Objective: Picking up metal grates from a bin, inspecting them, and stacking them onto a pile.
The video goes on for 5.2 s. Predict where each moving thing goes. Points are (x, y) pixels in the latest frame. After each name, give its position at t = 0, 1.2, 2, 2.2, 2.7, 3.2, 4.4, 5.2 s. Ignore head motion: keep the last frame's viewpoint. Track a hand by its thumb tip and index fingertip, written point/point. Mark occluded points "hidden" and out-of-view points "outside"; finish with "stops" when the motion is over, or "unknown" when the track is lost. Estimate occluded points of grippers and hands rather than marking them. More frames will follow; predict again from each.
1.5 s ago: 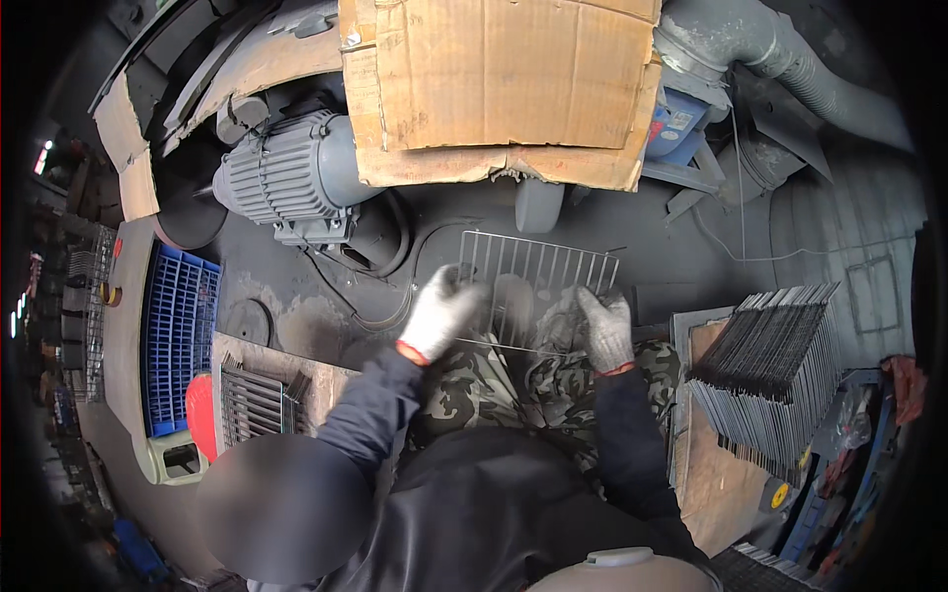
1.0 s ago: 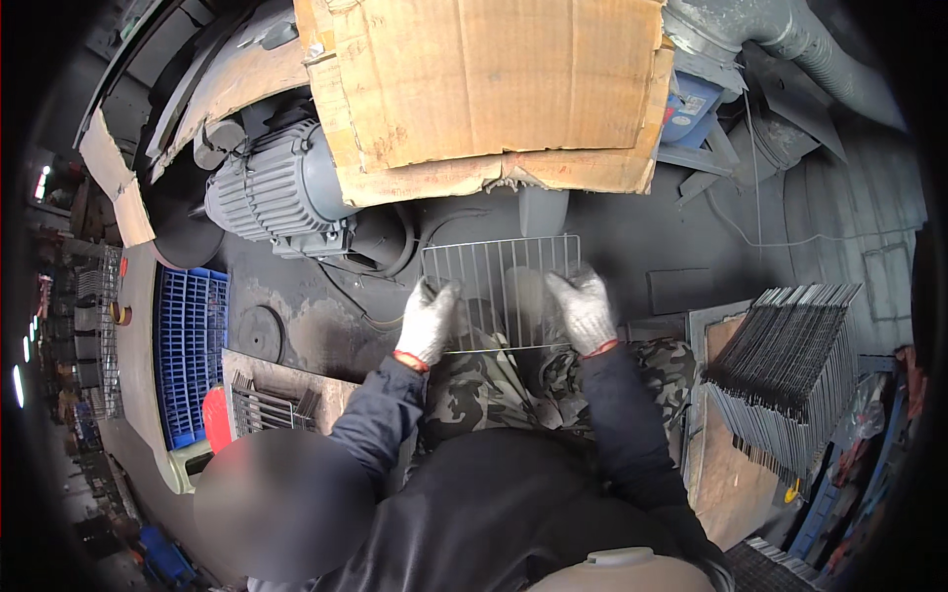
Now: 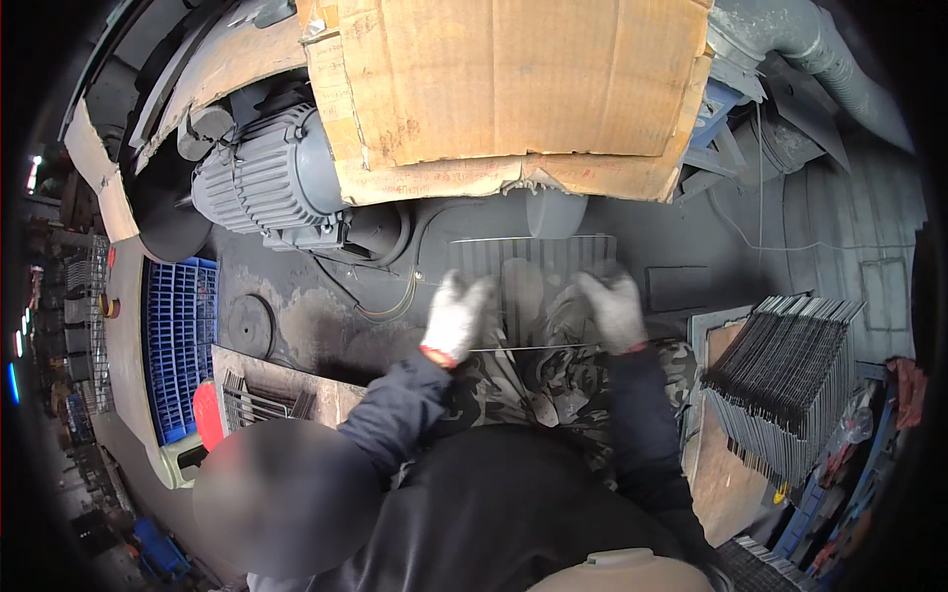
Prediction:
metal wire grate: (533, 292) (565, 296) (535, 384) (643, 305) (554, 333) (522, 296) (527, 290) (466, 301)
left hand: (484, 275)/(476, 275) (521, 279)/(531, 278) (497, 395)/(489, 372) (498, 377)/(434, 314) (506, 328)/(496, 327) (481, 289)/(476, 291) (462, 280)/(472, 278) (398, 299)/(407, 298)
right hand: (581, 275)/(578, 267) (638, 284)/(624, 279) (572, 382)/(575, 363) (658, 365)/(672, 350) (609, 333)/(613, 304) (576, 292)/(574, 286) (592, 286)/(584, 286) (526, 292)/(517, 281)

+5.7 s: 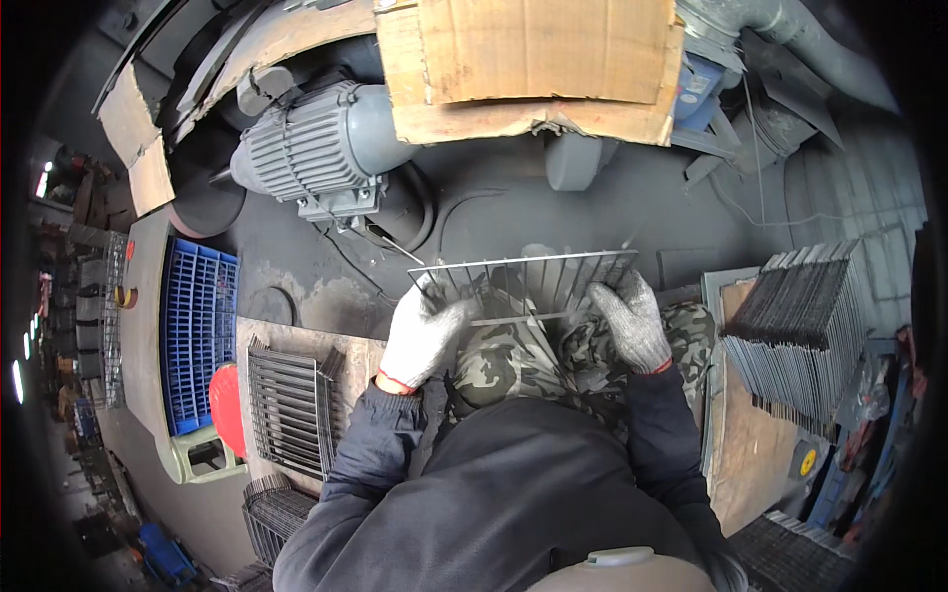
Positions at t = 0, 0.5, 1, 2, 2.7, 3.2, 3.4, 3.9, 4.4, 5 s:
metal wire grate: (524, 286) (552, 278) (594, 241) (577, 294) (548, 278) (546, 239) (579, 238) (526, 261) (573, 293) (558, 220)
left hand: (468, 305)/(463, 292) (500, 283)/(496, 271) (561, 232)/(553, 238) (522, 292)/(519, 281) (491, 286)/(494, 275) (509, 244)/(507, 237) (542, 245)/(540, 239) (477, 267)/(482, 261) (503, 271)/(525, 277) (477, 201)/(497, 203)
right hand: (592, 289)/(587, 271) (610, 281)/(618, 264) (641, 236)/(644, 230) (623, 303)/(631, 285) (596, 274)/(604, 265) (586, 222)/(593, 221) (619, 223)/(624, 217) (573, 245)/(569, 242) (641, 280)/(622, 276) (630, 197)/(616, 198)

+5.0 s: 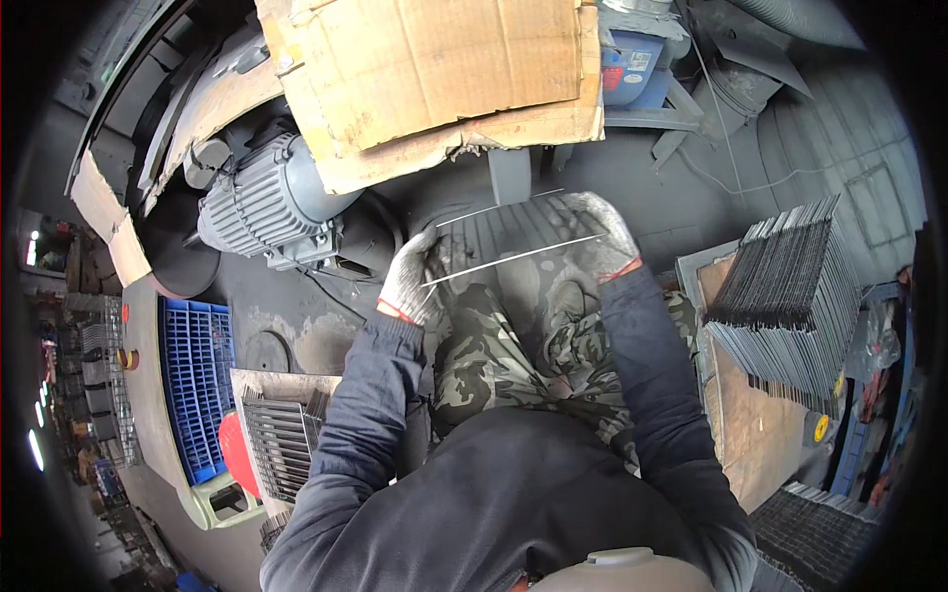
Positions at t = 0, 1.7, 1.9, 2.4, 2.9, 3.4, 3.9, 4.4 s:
metal wire grate: (510, 234) (511, 254) (509, 223) (528, 303) (510, 250) (569, 212) (486, 224) (525, 231)
left hand: (427, 227)/(446, 226) (437, 247)/(455, 254) (436, 215)/(452, 227) (449, 291)/(475, 287) (432, 244)/(450, 246) (481, 218)/(514, 225) (401, 186)/(435, 197) (426, 234)/(468, 236)
right hand: (582, 196)/(568, 199) (586, 229)/(571, 229) (589, 198)/(575, 203) (602, 297)/(589, 290) (582, 251)/(574, 243) (645, 181)/(630, 193) (563, 237)/(551, 241) (593, 214)/(587, 222)

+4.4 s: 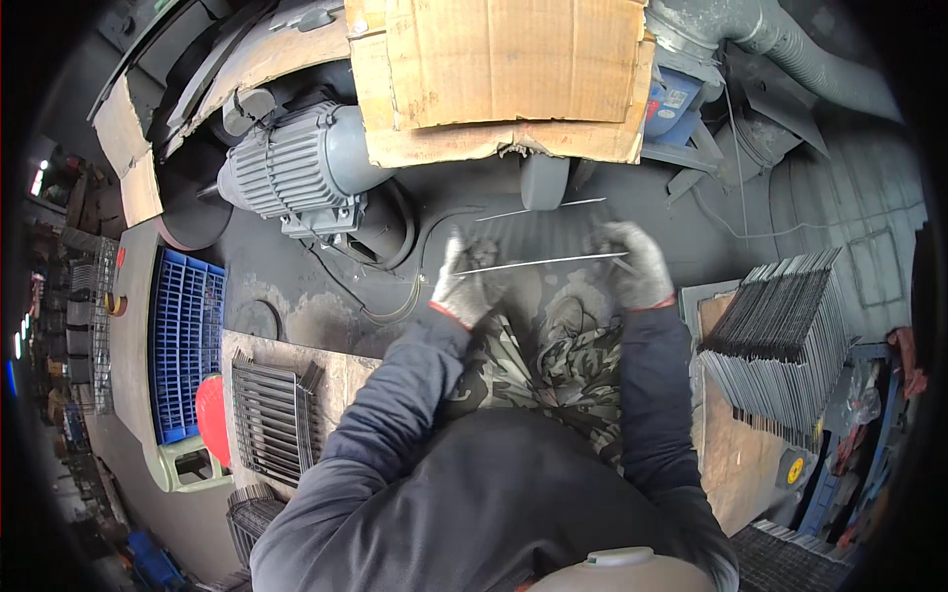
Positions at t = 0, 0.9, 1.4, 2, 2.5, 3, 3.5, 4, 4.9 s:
metal wire grate: (542, 237) (454, 262) (489, 312) (507, 313) (534, 270) (543, 286) (563, 327) (897, 341) (822, 319)
left hand: (446, 227)/(485, 235) (360, 256)/(396, 255) (378, 310)/(428, 299) (395, 308)/(456, 296) (454, 241)/(484, 246) (442, 258)/(472, 264) (463, 290)/(493, 300) (508, 295)/(531, 307) (297, 340)/(304, 326)
right hand: (609, 229)/(602, 236) (529, 257)/(511, 248) (571, 329)/(555, 294) (609, 345)/(572, 295) (610, 276)/(599, 272) (641, 314)/(615, 286) (638, 338)/(632, 304) (867, 413)/(886, 394) (817, 387)/(832, 355)

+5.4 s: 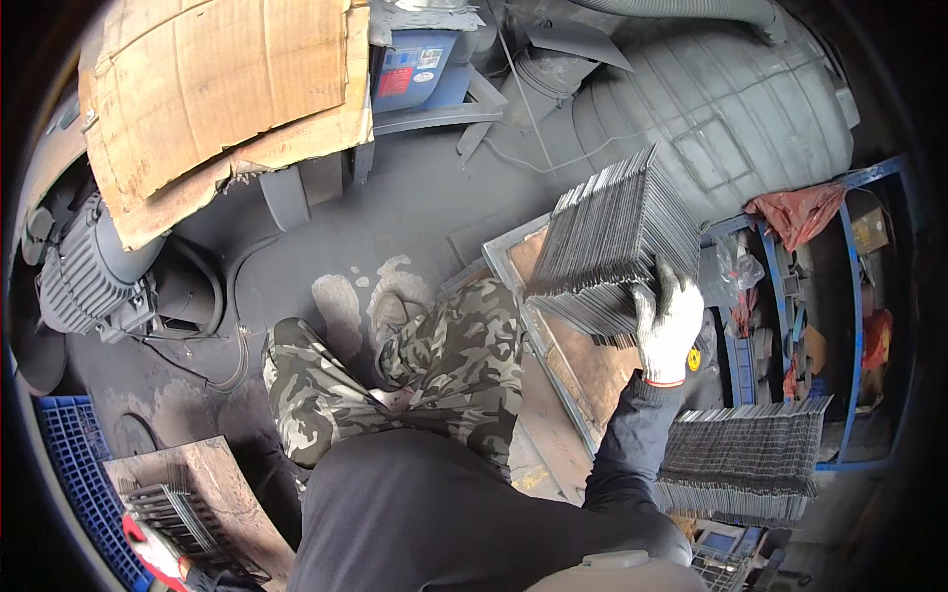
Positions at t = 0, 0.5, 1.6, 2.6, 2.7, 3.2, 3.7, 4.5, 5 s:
metal wire grate: (175, 530) (171, 534) (226, 402) (285, 289) (315, 278) (277, 294) (307, 282) (287, 294) (303, 279)
left hand: (133, 520)/(129, 527) (130, 522)/(127, 518) (208, 332)/(197, 321) (250, 299)/(254, 304) (271, 284)/(275, 292) (243, 306)/(246, 309) (265, 293)/(268, 299) (245, 306)/(253, 311) (257, 293)/(264, 295)
right hand: (636, 287)/(662, 261) (639, 283)/(665, 258) (281, 359)/(283, 331) (334, 265)/(333, 263) (359, 261)/(359, 256) (328, 271)/(328, 266) (348, 261)/(348, 254) (336, 266)/(330, 263) (358, 247)/(357, 259)

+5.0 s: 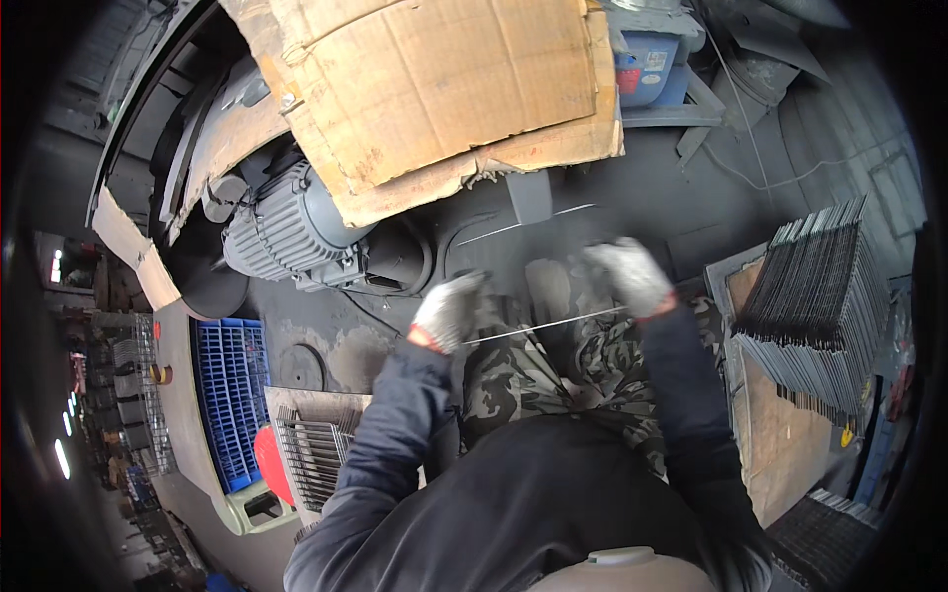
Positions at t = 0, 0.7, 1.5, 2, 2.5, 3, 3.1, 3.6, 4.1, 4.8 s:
metal wire grate: (533, 275) (540, 270) (476, 344) (499, 355) (528, 271) (588, 276) (582, 271) (572, 274) (532, 282) (550, 277)
left hand: (478, 276)/(485, 279) (476, 272)/(485, 277) (422, 360)/(414, 350) (475, 364)/(460, 346) (480, 314)/(478, 296) (544, 271)/(539, 263) (539, 267)/(534, 262) (527, 267)/(520, 266) (493, 279)/(489, 275) (509, 270)/(503, 269)
right hand: (590, 250)/(587, 262) (589, 247)/(580, 262) (544, 321)/(569, 276) (521, 357)/(531, 313) (593, 308)/(598, 283) (639, 266)/(635, 254) (634, 259)/(630, 251) (620, 263)/(618, 253) (584, 264)/(583, 264) (598, 263)/(596, 255)

